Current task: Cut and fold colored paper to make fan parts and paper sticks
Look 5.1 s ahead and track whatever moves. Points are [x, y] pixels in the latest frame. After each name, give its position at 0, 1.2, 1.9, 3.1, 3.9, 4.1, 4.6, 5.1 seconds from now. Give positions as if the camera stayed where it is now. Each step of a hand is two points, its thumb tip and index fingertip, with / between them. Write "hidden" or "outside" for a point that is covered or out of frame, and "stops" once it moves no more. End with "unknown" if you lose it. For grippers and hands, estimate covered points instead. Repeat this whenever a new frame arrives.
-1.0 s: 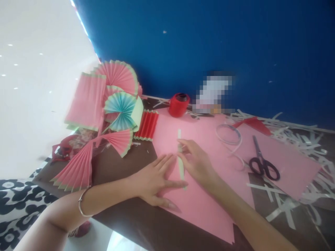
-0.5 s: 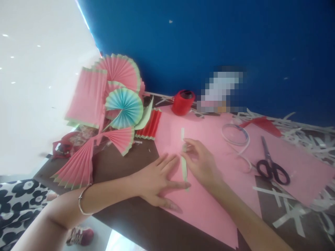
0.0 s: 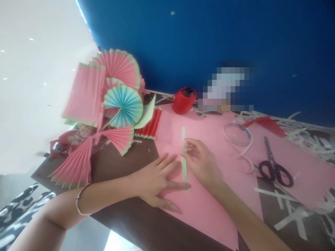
left hand: [176, 217]/[191, 185] [177, 217]/[191, 185] [176, 216]/[190, 186] [179, 209]/[190, 186] [178, 184]/[190, 165] [179, 184]/[190, 164] [179, 186]/[189, 165] [180, 188]/[188, 165]
right hand: [184, 151]/[183, 139] [183, 151]/[184, 140] [182, 150]/[184, 138] [182, 145]/[183, 137] [182, 149]/[183, 139] [183, 149]/[184, 138] [184, 145]/[185, 136] [180, 144]/[183, 137]

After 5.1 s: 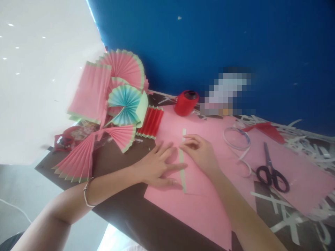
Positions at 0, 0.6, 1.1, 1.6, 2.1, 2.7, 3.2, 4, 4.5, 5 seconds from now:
small pink paper sheet: [203, 169] [202, 169] [202, 171] [196, 182] [199, 207] [200, 204] [192, 188] [168, 125] [168, 126] [194, 133]
light green paper strip: [183, 170] [183, 171] [183, 171] [178, 165] [197, 169] [206, 168] [198, 158] [153, 107] [154, 110] [200, 146]
light green paper strip: [184, 134] [184, 134] [184, 134] [184, 134] [184, 134] [184, 134] [184, 134] [184, 134] [183, 145] [183, 142]
left hand: [178, 187]/[187, 165] [178, 186]/[187, 165] [177, 185]/[187, 165] [174, 176]/[185, 162] [202, 172]/[193, 169] [193, 168]/[185, 171] [179, 147]/[183, 147] [143, 127]/[148, 119] [151, 130]/[153, 119] [180, 153]/[187, 151]
right hand: [180, 144]/[183, 138] [180, 145]/[182, 136] [181, 139]/[184, 134] [190, 148]/[196, 154] [211, 165]/[212, 169] [222, 170]/[221, 172] [224, 168]/[218, 170] [184, 164]/[189, 143] [199, 166]/[185, 155] [232, 174]/[226, 166]

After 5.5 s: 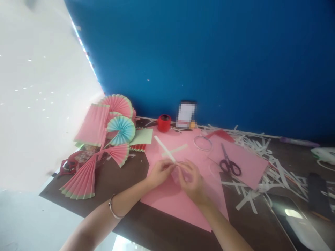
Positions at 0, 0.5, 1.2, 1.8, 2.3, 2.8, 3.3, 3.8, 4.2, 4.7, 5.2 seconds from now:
small pink paper sheet: [170, 142] [170, 142] [170, 142] [170, 142] [170, 142] [172, 161] [177, 177] stops
light green paper strip: [175, 150] [175, 150] [175, 150] [175, 150] [175, 150] [155, 163] [174, 194] stops
light green paper strip: [165, 149] [164, 152] [177, 164] [177, 167] [179, 169] [205, 175] [197, 183] [195, 179] [189, 171] [178, 162] [178, 161]
white tape backing strip: hidden hidden [186, 171] [251, 166] [229, 158] stops
left hand: [177, 164]/[180, 166] [173, 167]/[179, 169] [172, 171]/[177, 175] [172, 173]/[174, 176] [173, 172]/[178, 176] [176, 176]/[175, 177] [168, 160]/[168, 155] [172, 159]/[168, 147] [169, 152]/[171, 149] [166, 151]/[171, 149] [166, 151]/[172, 151]
right hand: [180, 169]/[182, 159] [180, 171]/[176, 165] [193, 162]/[192, 160] [261, 165]/[260, 157] [186, 170]/[182, 169] [197, 158]/[199, 162] [186, 166]/[189, 172] [184, 167]/[185, 170] [177, 157]/[181, 163] [170, 150]/[174, 157] [171, 149]/[174, 157]

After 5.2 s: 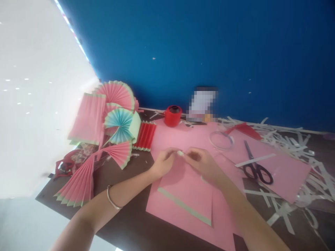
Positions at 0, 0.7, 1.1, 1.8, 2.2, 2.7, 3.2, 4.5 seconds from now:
light green paper strip: [191, 165] [191, 166] [192, 166] [192, 166] [192, 163] [192, 158] [191, 158] [192, 163]
right hand: [183, 152]/[186, 160] [182, 154]/[185, 160] [182, 154]/[185, 160] [181, 154]/[186, 161] [185, 154]/[185, 161] [184, 152]/[186, 155] [184, 153]/[186, 160] [199, 170]/[192, 158]

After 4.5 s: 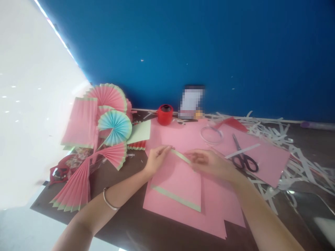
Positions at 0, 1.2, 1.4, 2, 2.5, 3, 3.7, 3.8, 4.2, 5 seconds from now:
small pink paper sheet: [179, 178] [179, 178] [179, 178] [180, 177] [180, 175] [179, 173] [180, 173] [181, 176] [186, 172] [185, 171]
light green paper strip: [176, 199] [176, 199] [176, 199] [177, 199] [177, 197] [177, 195] [177, 195] [178, 200] [186, 193] [185, 193]
light green paper strip: [184, 158] [186, 159] [186, 157] [186, 155] [185, 153] [185, 153] [185, 152] [186, 154] [186, 150] [182, 151]
left hand: [170, 147]/[174, 148] [171, 147]/[175, 148] [171, 147]/[175, 149] [171, 148]/[175, 149] [169, 146]/[174, 147] [169, 146]/[173, 147] [167, 144]/[170, 143] [166, 146]/[168, 141] [181, 169]/[180, 151] [174, 164]/[170, 146]
right hand: [190, 164]/[184, 154] [191, 163]/[185, 153] [190, 157]/[189, 154] [192, 155]/[188, 158] [191, 154]/[189, 156] [192, 154]/[192, 155] [197, 153]/[200, 158] [197, 154]/[199, 158] [193, 149]/[188, 150] [207, 163]/[204, 147]

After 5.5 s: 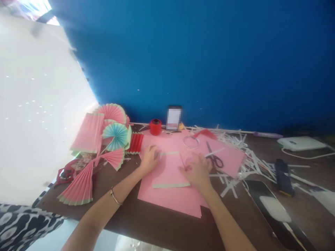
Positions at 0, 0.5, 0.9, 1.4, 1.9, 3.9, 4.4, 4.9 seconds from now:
small pink paper sheet: [170, 169] [166, 155] [161, 148] [163, 152] [168, 152] [165, 149] stops
light green paper strip: [171, 185] [179, 160] [173, 148] [175, 154] [181, 154] [178, 152] stops
light green paper strip: [169, 153] [153, 149] [148, 145] [150, 148] [155, 150] [152, 147] stops
left hand: [158, 154]/[160, 148] [157, 148]/[154, 147] [154, 154]/[154, 150] [153, 164]/[157, 161] [151, 163]/[158, 161] [147, 161]/[152, 158] [148, 161]/[152, 161] [217, 166]/[214, 158]
right hand: [182, 164]/[188, 171] [187, 161]/[185, 155] [195, 159]/[191, 157] [179, 167]/[176, 160] [184, 167]/[179, 164] [241, 151]/[240, 155] [239, 148]/[237, 149] [222, 151]/[222, 154]

